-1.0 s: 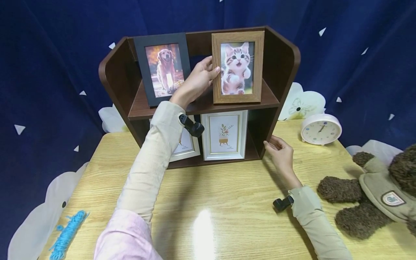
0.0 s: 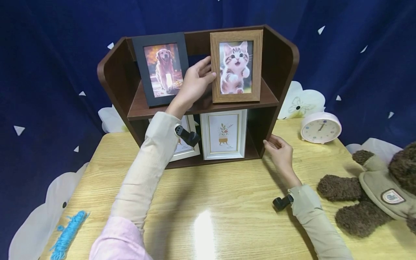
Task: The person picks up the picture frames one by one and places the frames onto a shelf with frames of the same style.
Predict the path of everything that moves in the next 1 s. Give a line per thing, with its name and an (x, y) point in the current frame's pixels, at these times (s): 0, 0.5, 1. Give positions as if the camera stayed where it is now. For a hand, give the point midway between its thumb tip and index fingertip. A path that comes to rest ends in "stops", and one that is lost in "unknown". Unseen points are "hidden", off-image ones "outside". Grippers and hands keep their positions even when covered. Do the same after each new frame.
left hand: (215, 64) (210, 76) (192, 105)

